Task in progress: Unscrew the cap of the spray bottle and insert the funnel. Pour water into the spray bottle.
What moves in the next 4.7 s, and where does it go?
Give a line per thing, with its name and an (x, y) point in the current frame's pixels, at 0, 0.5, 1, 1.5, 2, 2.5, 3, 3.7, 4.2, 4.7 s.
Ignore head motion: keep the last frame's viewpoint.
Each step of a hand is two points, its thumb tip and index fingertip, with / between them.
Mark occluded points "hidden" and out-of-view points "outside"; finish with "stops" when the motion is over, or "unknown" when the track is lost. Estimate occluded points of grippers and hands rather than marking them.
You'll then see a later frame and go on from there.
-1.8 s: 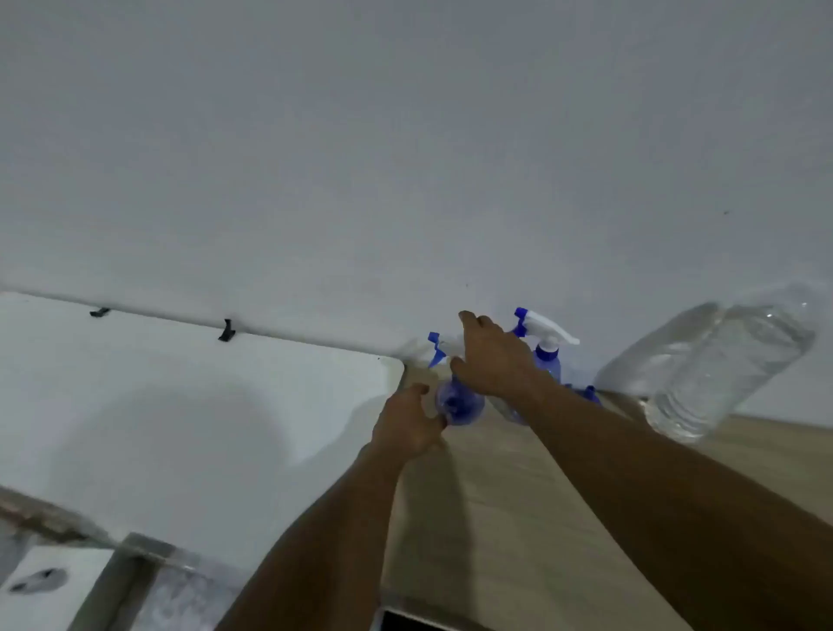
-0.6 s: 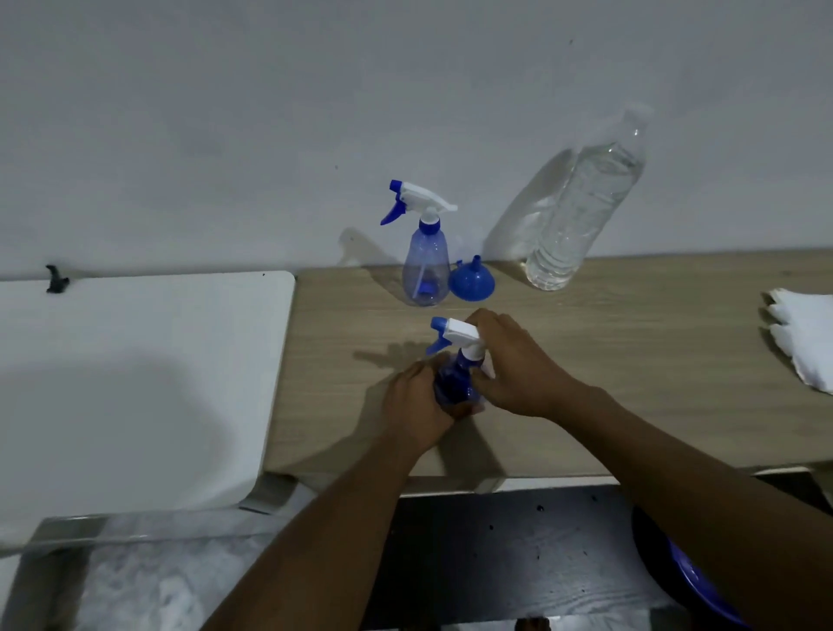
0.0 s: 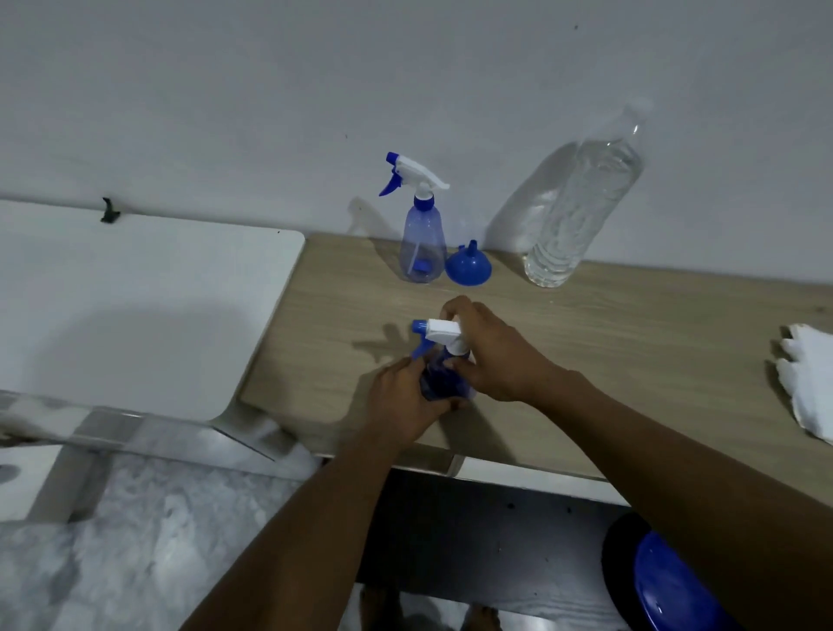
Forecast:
round blue spray bottle: (442, 379) (451, 378) (438, 367) (436, 355) (431, 342) (428, 347) (430, 350) (430, 355) (450, 350) (450, 350)
white spray head with light blue trigger: (441, 334) (448, 326) (538, 280) (499, 392) stops
blue plastic funnel: (469, 265) (469, 265) (469, 265) (469, 265) (459, 280) (464, 261) (435, 288) (445, 306) stops
large clear water bottle: (586, 202) (586, 202) (586, 202) (586, 202) (586, 202) (586, 202) (586, 202) (586, 202) (586, 202) (603, 200)
small white bottle cap: (638, 109) (638, 109) (638, 109) (638, 109) (638, 109) (638, 109) (638, 109) (638, 109) (638, 109) (661, 126)
left hand: (469, 398)/(441, 358) (470, 398)/(441, 354) (459, 395)/(434, 343) (453, 385)/(429, 335) (446, 375)/(427, 328) (450, 377)/(428, 330) (446, 374)/(428, 329) (446, 383)/(413, 317) (532, 391)/(511, 400) (627, 243)/(591, 232)
right hand: (447, 364)/(444, 320) (446, 357)/(459, 330) (538, 297)/(537, 282) (496, 361)/(499, 335) (466, 291)/(469, 259) (454, 254)/(467, 249) (420, 312)/(454, 266) (446, 360)/(494, 283) (619, 211)/(647, 184) (635, 132)/(657, 123)

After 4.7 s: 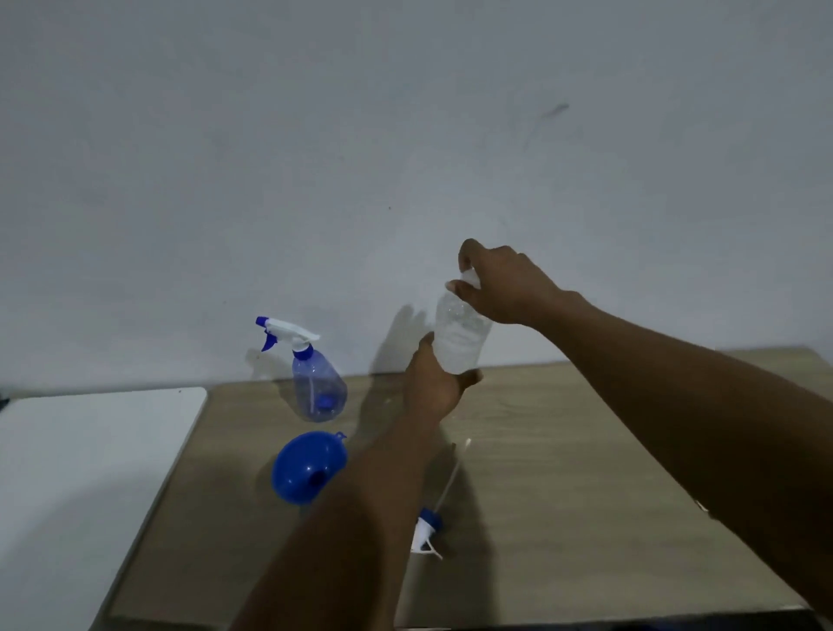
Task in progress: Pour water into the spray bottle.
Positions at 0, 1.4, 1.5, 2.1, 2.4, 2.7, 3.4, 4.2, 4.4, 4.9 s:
large clear water bottle: (462, 325) (501, 456) (500, 454) (504, 447) (508, 449) (501, 453) (428, 485) (423, 497) stops
small white bottle cap: (470, 275) (529, 381) (534, 378) (535, 533) (528, 537) stops
left hand: (485, 365)/(461, 354) (510, 490)/(494, 431) (511, 489)/(493, 428) (515, 496)/(488, 434) (485, 517)/(474, 439) (420, 586)/(418, 562) (347, 527)/(330, 497) (343, 515)/(332, 487) stops
right hand: (451, 281)/(470, 270) (526, 398)/(504, 380) (536, 391)/(507, 378) (529, 543)/(539, 512) (518, 498)/(555, 407) (466, 464)/(503, 413) (407, 492)/(435, 404) (403, 494)/(386, 413) (407, 487)/(387, 407) (414, 488)/(394, 409)

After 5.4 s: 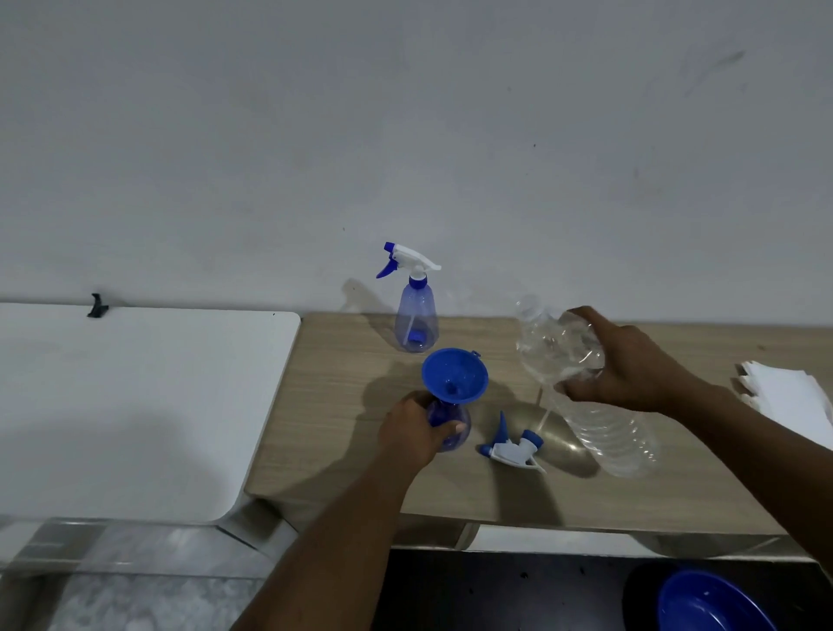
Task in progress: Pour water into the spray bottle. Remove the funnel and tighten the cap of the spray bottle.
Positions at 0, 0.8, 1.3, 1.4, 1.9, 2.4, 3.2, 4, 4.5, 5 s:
round blue spray bottle: (449, 423) (454, 421) (454, 422) (454, 423) (452, 432) (448, 426) (414, 415) (408, 420) (421, 432) (423, 431)
white spray head with light blue trigger: (512, 450) (512, 450) (512, 450) (512, 450) (512, 450) (512, 450) (512, 450) (511, 454) (509, 366) (435, 337)
blue plastic funnel: (454, 375) (454, 375) (454, 375) (454, 375) (451, 373) (449, 368) (449, 369) (453, 414) stops
large clear water bottle: (582, 384) (606, 364) stops
left hand: (463, 425)/(446, 404) (472, 428)/(451, 408) (466, 427)/(447, 408) (466, 427)/(447, 407) (451, 418)/(444, 405) (435, 406)/(439, 408) (432, 423)/(419, 406) (423, 427)/(409, 409) (437, 440)/(419, 421) (439, 440)/(422, 413)
right hand: (556, 389)/(560, 320) (566, 377)/(641, 329) (567, 413)/(628, 372) (569, 420)/(627, 386) (424, 398)/(461, 325) (424, 395)/(454, 324) (458, 354)/(455, 366) (499, 470)/(510, 430) (516, 366)/(510, 370) (446, 332)/(443, 336)

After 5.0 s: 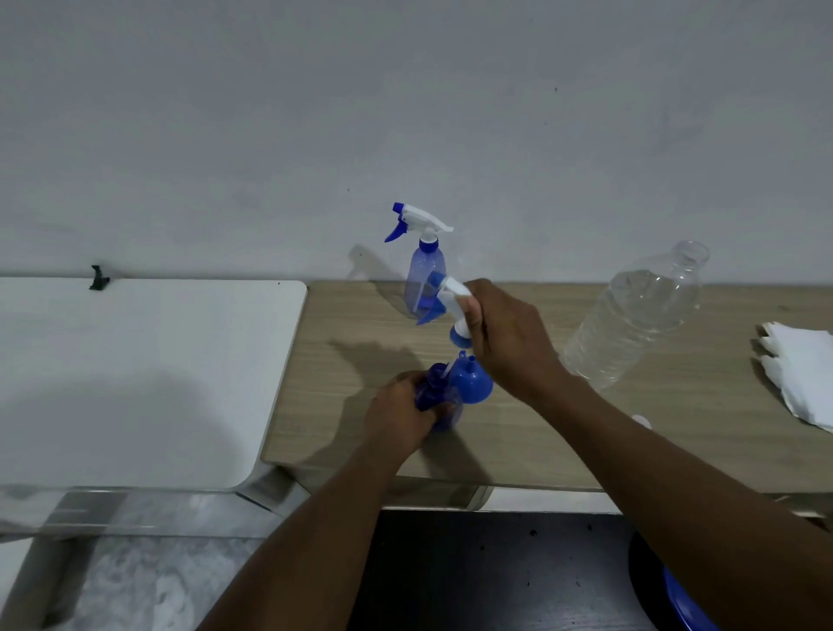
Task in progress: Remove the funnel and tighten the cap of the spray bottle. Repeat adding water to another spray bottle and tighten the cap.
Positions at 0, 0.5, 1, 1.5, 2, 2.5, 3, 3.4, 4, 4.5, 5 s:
round blue spray bottle: (439, 397) (430, 404) (433, 403) (432, 405) (433, 403) (433, 406) (537, 483) (564, 504) (541, 464) (393, 345) (352, 293)
white spray head with light blue trigger: (450, 301) (414, 348) (427, 343) (422, 348) (424, 346) (426, 347) (505, 385) (490, 424) (455, 394) (362, 269) (331, 243)
left hand: (454, 406)/(435, 379) (448, 408)/(433, 380) (449, 409)/(433, 377) (438, 410)/(427, 383) (440, 407)/(428, 377) (447, 409)/(429, 378) (552, 482)/(522, 454) (387, 481)/(346, 452) (363, 414)/(340, 390) (330, 362)/(311, 338) (332, 327)/(318, 301)
right hand: (464, 294)/(459, 299) (424, 371)/(423, 344) (424, 370)/(428, 339) (417, 376)/(438, 355) (414, 379)/(440, 353) (424, 376)/(442, 356) (482, 394)/(478, 397) (484, 438)/(488, 454) (458, 411)/(463, 415) (367, 290)/(384, 285) (350, 253)/(351, 249)

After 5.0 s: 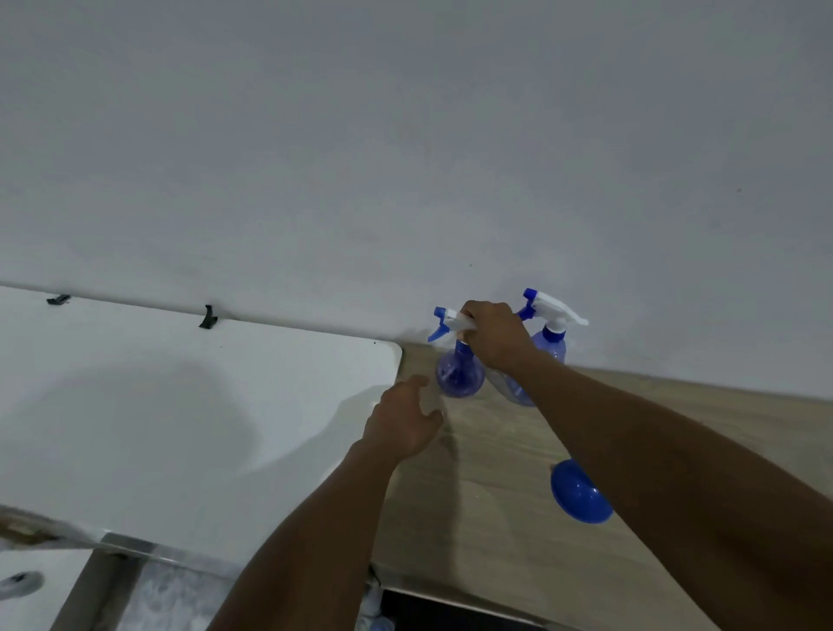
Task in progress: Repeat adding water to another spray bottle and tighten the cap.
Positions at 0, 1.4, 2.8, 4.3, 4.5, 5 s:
tall tapered blue spray bottle: (544, 354) (566, 536) (567, 530) (518, 481) (537, 479) (557, 479)
white spray head with dark blue trigger: (551, 308) (574, 472) (573, 475) (646, 558) stops
blue plastic funnel: (579, 492) hidden hidden (616, 510) (634, 470) (592, 426)
left hand: (442, 411)/(426, 378) (609, 586)/(570, 514) (598, 574)/(549, 500) (556, 536)/(516, 470) (576, 536)/(537, 472) (593, 532)/(555, 470)
right hand: (467, 332)/(467, 327) (580, 520)/(595, 490) (578, 510)/(579, 502) (622, 547)/(625, 490) (629, 494)/(654, 446) (594, 457)/(623, 415)

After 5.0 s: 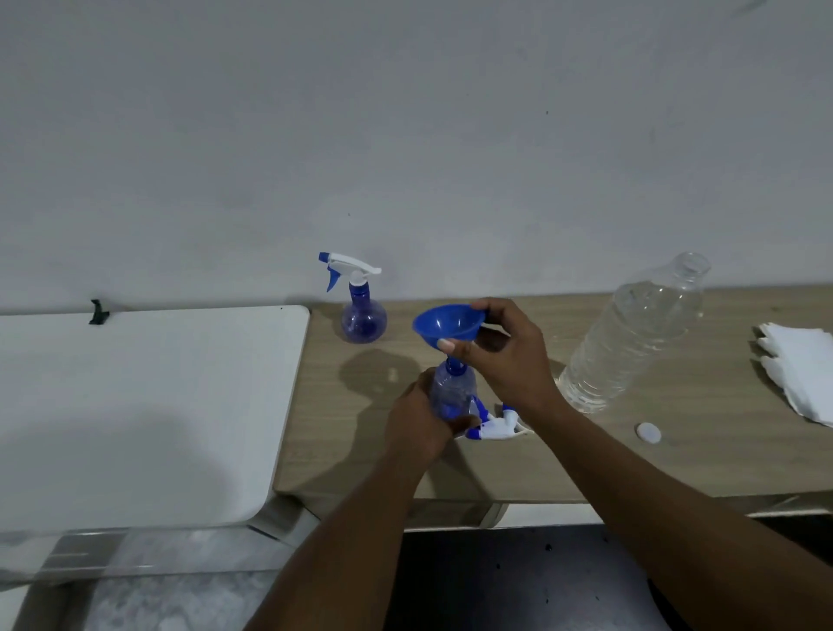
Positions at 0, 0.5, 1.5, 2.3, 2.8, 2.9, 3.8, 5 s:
blue plastic funnel: (449, 327) (470, 339) stops
large clear water bottle: (631, 336) (631, 336) (616, 363) (623, 405) (638, 394) (641, 394) (647, 393) (589, 317)
left hand: (477, 421)/(446, 381) (482, 418)/(458, 378) (489, 416)/(461, 376) (489, 415)/(461, 374) (492, 415)/(462, 375) (491, 415)/(461, 374) (490, 415)/(460, 372) (490, 418)/(464, 378)
right hand: (445, 348)/(469, 311) (477, 386)/(515, 321) (589, 365)/(620, 302) (562, 400)/(558, 319) (570, 389)/(560, 309) (569, 389)/(556, 308) (576, 384)/(558, 304) (557, 317)/(625, 276)

